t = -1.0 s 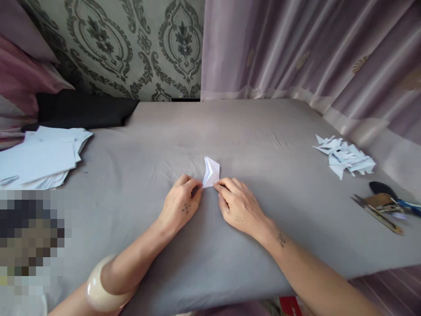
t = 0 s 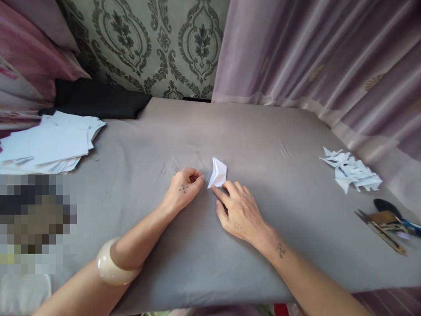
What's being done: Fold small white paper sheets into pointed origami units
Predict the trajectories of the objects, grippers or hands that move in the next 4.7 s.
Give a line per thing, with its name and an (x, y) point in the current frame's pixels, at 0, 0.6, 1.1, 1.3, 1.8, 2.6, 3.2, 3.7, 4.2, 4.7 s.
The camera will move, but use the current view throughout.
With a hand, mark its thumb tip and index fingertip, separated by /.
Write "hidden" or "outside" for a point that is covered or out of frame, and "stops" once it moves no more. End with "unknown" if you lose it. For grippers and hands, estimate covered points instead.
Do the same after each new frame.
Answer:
folded white origami paper: (218, 174) (217, 174) (217, 174) (217, 175) (223, 174) (242, 184) (230, 175) (238, 159) (240, 168) (234, 181)
left hand: (203, 178)/(203, 182) (201, 177)/(203, 180) (203, 178)/(203, 182) (207, 178)/(206, 182) (225, 180)/(220, 175) (245, 175)/(237, 181) (235, 171)/(227, 178) (229, 161)/(229, 164) (230, 165)/(229, 172) (236, 170)/(230, 173)
right hand: (220, 202)/(213, 187) (220, 202)/(212, 188) (222, 202)/(210, 192) (222, 204)/(208, 192) (236, 199)/(224, 197) unknown

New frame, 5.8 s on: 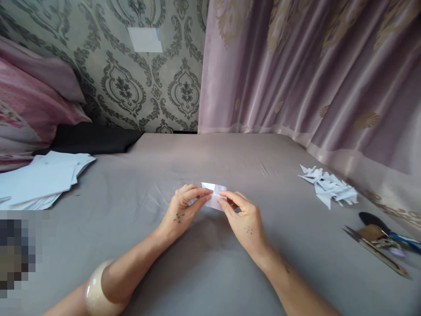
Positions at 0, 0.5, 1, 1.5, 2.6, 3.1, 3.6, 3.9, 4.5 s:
folded white origami paper: (214, 196) (213, 197) (214, 198) (214, 199) (214, 203) (216, 198) (213, 210) stops
left hand: (210, 197)/(215, 195) (212, 199)/(214, 200) (212, 199)/(214, 199) (213, 199)/(215, 201) (213, 202)/(212, 202) (213, 204)/(213, 205) (213, 200)/(210, 203) (213, 202)/(211, 203) (216, 203)/(215, 205)
right hand: (223, 199)/(217, 195) (223, 200)/(216, 200) (225, 199)/(220, 198) (222, 200)/(218, 201) (221, 201)/(215, 202) (217, 208)/(213, 203) (221, 204)/(216, 205) stops

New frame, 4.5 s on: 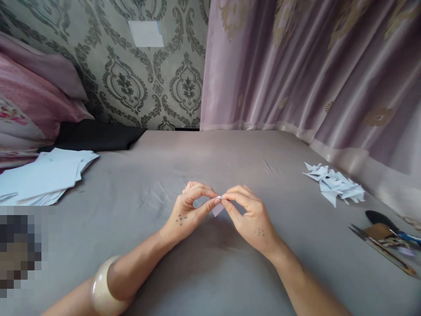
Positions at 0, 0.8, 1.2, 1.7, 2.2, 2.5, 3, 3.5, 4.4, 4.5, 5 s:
folded white origami paper: (217, 207) (220, 201) (218, 200) (219, 198) (218, 194) (219, 188) (219, 190) (215, 185) (204, 178) (206, 179) (204, 185)
left hand: (219, 201)/(219, 202) (217, 199)/(217, 202) (214, 196)/(216, 200) (217, 198)/(211, 201) (219, 196)/(215, 199) (217, 195)/(213, 198) (216, 198)/(215, 195) (213, 192)/(212, 193) (202, 185)/(203, 185) stops
right hand: (225, 201)/(221, 204) (226, 194)/(222, 197) (225, 195)/(221, 196) (229, 196)/(225, 197) (231, 189)/(227, 184) (220, 197)/(217, 196) (224, 197)/(224, 192) (220, 192)/(220, 191) (207, 183)/(207, 183) (207, 184)/(209, 185) (209, 185)/(207, 188)

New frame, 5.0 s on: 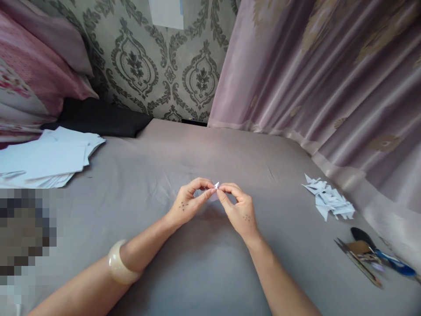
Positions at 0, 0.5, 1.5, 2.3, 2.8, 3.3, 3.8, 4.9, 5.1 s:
folded white origami paper: (215, 190) (215, 191) (220, 198) (213, 194) (214, 199) (214, 190) (214, 189) (212, 192) (211, 195)
left hand: (214, 191)/(215, 191) (214, 192)/(214, 191) (212, 200)/(222, 200) (217, 191)/(212, 188) (219, 193)/(211, 190) (215, 187)/(213, 194) (215, 190)/(210, 199) (215, 192)/(213, 196) (210, 195)/(210, 195)
right hand: (219, 191)/(218, 194) (220, 193)/(216, 194) (225, 198)/(219, 200) (226, 192)/(222, 187) (220, 192)/(216, 190) (217, 190)/(213, 193) (217, 191)/(215, 194) (215, 194)/(212, 197) (217, 195)/(212, 196)

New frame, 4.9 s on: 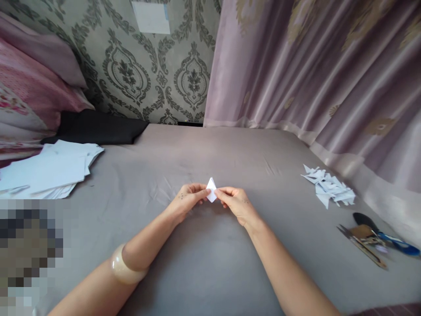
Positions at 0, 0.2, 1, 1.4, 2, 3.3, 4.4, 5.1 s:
left hand: (213, 189)/(212, 193) (209, 193)/(210, 193) (203, 190)/(206, 194) (207, 198)/(208, 196) (206, 199)/(208, 193) (205, 195)/(196, 200) (203, 196)/(203, 198) (196, 213)/(206, 202)
right hand: (214, 191)/(212, 195) (216, 192)/(212, 193) (213, 195)/(210, 192) (211, 200)/(211, 191) (212, 200)/(212, 189) (212, 198)/(212, 198) (214, 199)/(211, 200) (220, 211)/(211, 207)

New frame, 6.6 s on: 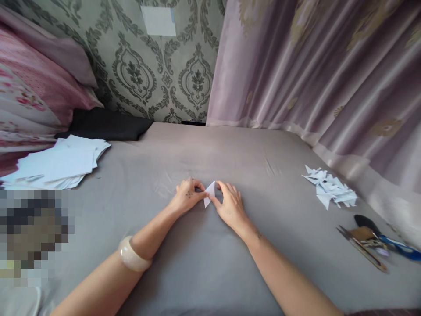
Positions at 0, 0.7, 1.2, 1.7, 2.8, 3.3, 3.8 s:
left hand: (209, 194)/(204, 193) (200, 193)/(209, 190) (212, 201)/(211, 194) (208, 191)/(208, 193) (209, 190)/(207, 194) (208, 191)/(208, 192) (200, 200)/(209, 196)
right hand: (211, 196)/(215, 184) (223, 200)/(212, 197) (217, 200)/(214, 194) (218, 191)/(217, 197) (216, 191)/(218, 196) (217, 192)/(217, 193) (223, 200)/(213, 198)

